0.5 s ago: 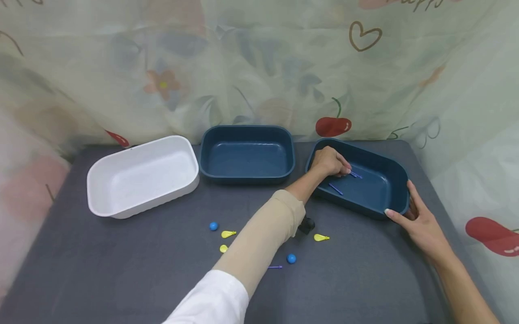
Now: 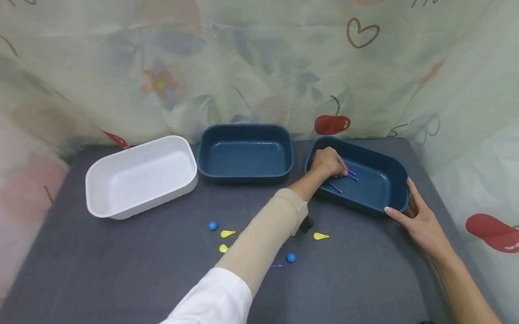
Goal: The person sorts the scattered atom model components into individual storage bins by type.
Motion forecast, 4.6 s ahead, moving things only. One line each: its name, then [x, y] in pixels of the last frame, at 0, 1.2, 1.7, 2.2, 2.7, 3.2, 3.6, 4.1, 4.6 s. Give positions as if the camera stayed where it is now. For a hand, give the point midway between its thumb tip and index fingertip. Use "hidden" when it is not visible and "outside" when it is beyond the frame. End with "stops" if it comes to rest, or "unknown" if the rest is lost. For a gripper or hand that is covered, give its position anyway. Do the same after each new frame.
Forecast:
left hand: [343, 172] [346, 166] [339, 166] [328, 175] [313, 190] [298, 204] [287, 221] [277, 242] [268, 258]

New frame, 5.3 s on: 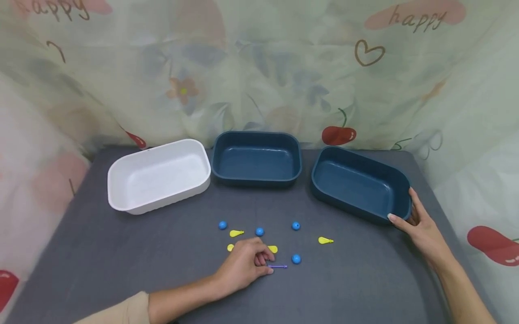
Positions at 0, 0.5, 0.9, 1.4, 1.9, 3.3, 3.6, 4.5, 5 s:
purple stick: [278, 266] [279, 266] [280, 267] [283, 258] [289, 240] [319, 201] [326, 190] [346, 180] [357, 170]
left hand: [273, 263] [274, 263] [275, 261] [277, 255] [283, 238] [312, 201] [318, 192] [338, 178] [347, 170]

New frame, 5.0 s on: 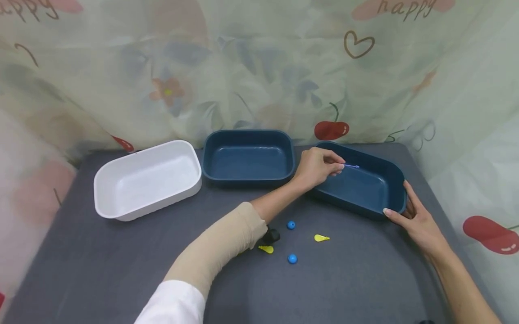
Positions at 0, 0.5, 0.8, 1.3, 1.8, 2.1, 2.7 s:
purple stick: [350, 166] [353, 165] [357, 165] [354, 170] [347, 177] stops
left hand: [341, 166] [345, 163] [347, 164] [345, 168] [339, 174] [337, 175] [333, 175]

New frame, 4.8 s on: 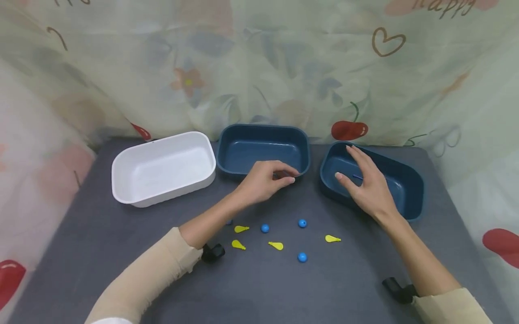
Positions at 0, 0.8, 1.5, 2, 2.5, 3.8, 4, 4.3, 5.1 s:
blue ball: [230, 222] [230, 222] [230, 222] [227, 220] [227, 220] [228, 212] [230, 207] [233, 198] [248, 165]
left hand: [295, 178] [257, 191] [234, 207] [230, 216] [231, 219] [232, 209] [233, 205] [235, 197] [250, 166]
right hand: [338, 162] [303, 147] [297, 150] [299, 156] stops

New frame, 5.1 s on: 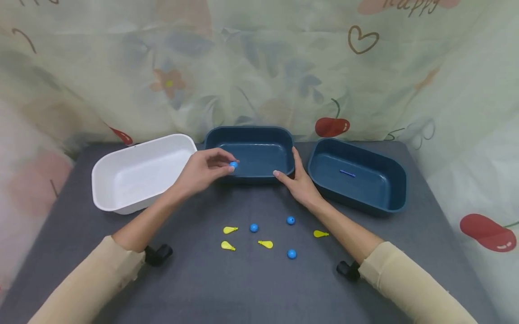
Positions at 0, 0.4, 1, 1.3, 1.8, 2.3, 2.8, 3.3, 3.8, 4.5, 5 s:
blue ball: [233, 165] [237, 155] [245, 145] [246, 141] [246, 142] [245, 149] stops
left hand: [236, 166] [240, 156] [248, 147] [250, 142] [249, 144] [249, 150] [250, 153] [248, 146] [249, 145] [252, 161] [252, 180]

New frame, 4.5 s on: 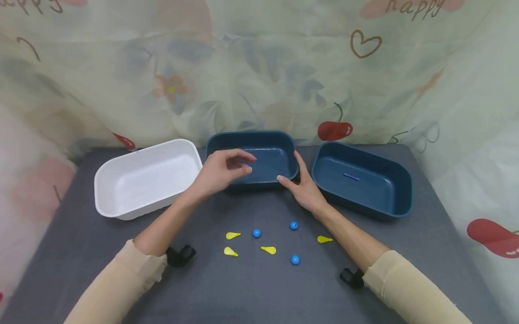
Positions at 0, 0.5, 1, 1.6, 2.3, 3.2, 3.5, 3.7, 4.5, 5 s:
blue ball: [256, 233] [256, 233] [256, 233] [256, 233] [256, 233] [252, 223] [252, 218] [250, 215] [243, 185] [240, 173]
left hand: [254, 166] [254, 185] [256, 210] [258, 228] [260, 231] [256, 223] [255, 218] [253, 214] [248, 186] [243, 173]

